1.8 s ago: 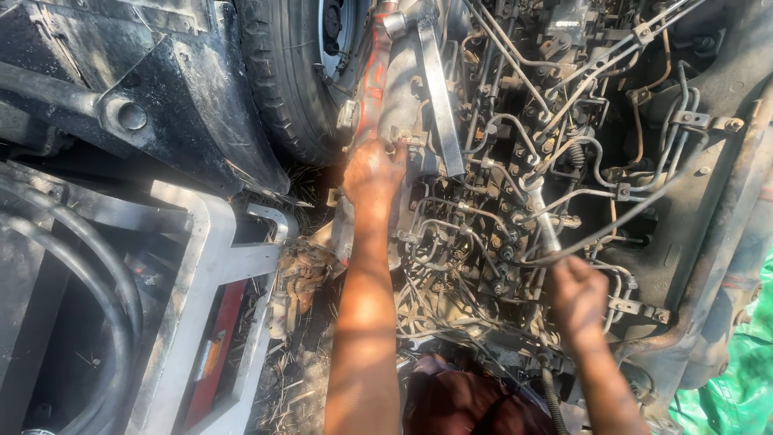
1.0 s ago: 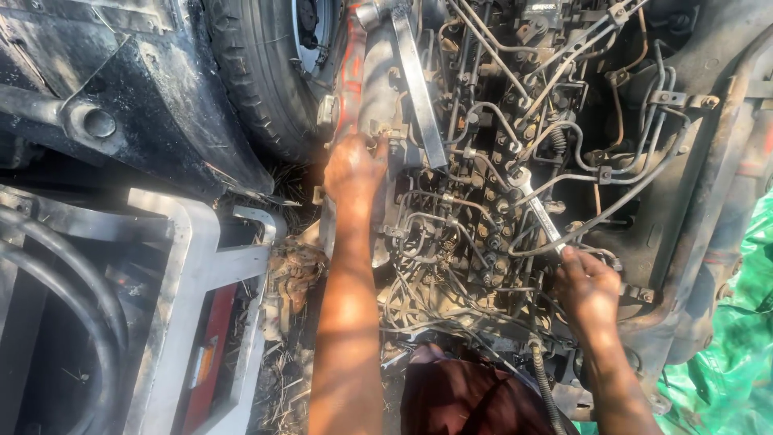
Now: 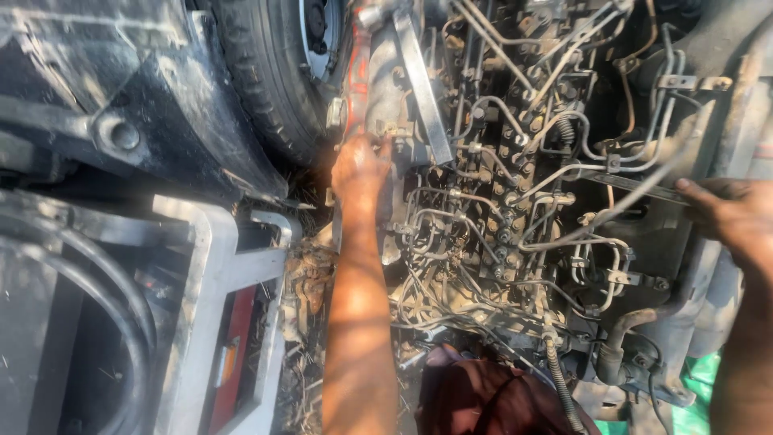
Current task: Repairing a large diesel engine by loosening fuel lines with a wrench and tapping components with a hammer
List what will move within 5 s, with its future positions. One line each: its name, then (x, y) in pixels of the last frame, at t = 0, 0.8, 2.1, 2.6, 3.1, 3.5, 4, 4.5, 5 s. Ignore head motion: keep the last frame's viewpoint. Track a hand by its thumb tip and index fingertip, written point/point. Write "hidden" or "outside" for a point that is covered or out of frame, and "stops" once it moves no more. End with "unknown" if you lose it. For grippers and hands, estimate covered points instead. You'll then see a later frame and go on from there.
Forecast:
silver combination wrench: (640, 188) (634, 232) (631, 230) (652, 255) (599, 277) (622, 362) outside (630, 424) (653, 413)
left hand: (387, 136)/(378, 143) (547, 119)/(528, 137) (473, 360)/(487, 375) (486, 343)/(485, 336) (447, 340)/(453, 340) (494, 173)/(526, 141) (501, 162)/(527, 140) (507, 149)/(502, 152) (506, 136)/(502, 144)
right hand: (674, 181)/(680, 202) (646, 253)/(652, 250) (662, 240)/(664, 244) (697, 294)/(686, 304) (605, 326)/(592, 316) (605, 416)/(597, 421) outside outside/(597, 434) outside/(617, 423)

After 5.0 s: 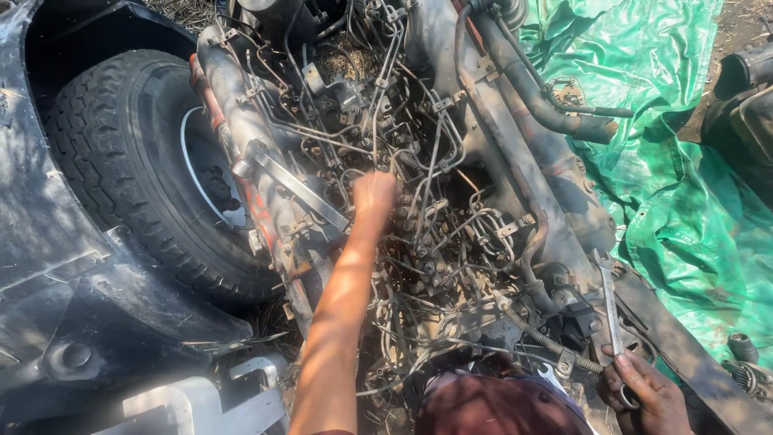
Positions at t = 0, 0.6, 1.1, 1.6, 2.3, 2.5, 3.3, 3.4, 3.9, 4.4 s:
silver combination wrench: (612, 320) (620, 310) (508, 235) (470, 230) (431, 201) (430, 198) (432, 195) (437, 198) stops
left hand: (384, 190)/(385, 197) (403, 166)/(418, 154) (311, 240)/(302, 231) (314, 239)/(302, 235) (310, 242)/(306, 242) stops
right hand: (618, 363)/(599, 348) (628, 348)/(609, 337) (539, 265)/(532, 261) (480, 243)/(488, 242) (446, 214)/(457, 214) (447, 211)/(454, 206) (443, 211)/(463, 197) (449, 209)/(463, 200) (455, 217)/(457, 207) (458, 212)/(463, 205)

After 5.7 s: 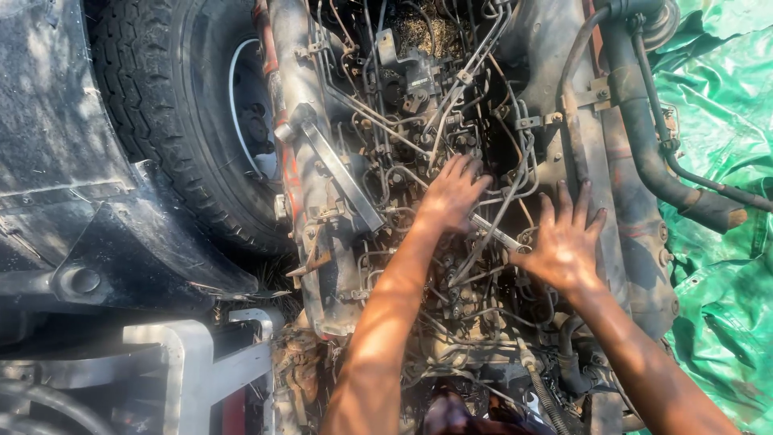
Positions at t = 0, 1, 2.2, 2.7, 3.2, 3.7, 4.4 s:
hammer with flat steel handle: (341, 174) (348, 167) (681, 400) (623, 418) (651, 414) (658, 377) (617, 398)
left hand: (475, 232)/(490, 175) (517, 207)/(524, 177) (477, 224)/(496, 182) (478, 231)/(498, 179) (475, 225)/(496, 182) stops
right hand: (503, 255)/(550, 193) (319, 166)/(362, 157) (588, 351)/(593, 351) (547, 400)/(565, 392) (594, 406)/(582, 384) (578, 367)/(603, 348) (546, 396)/(562, 377)

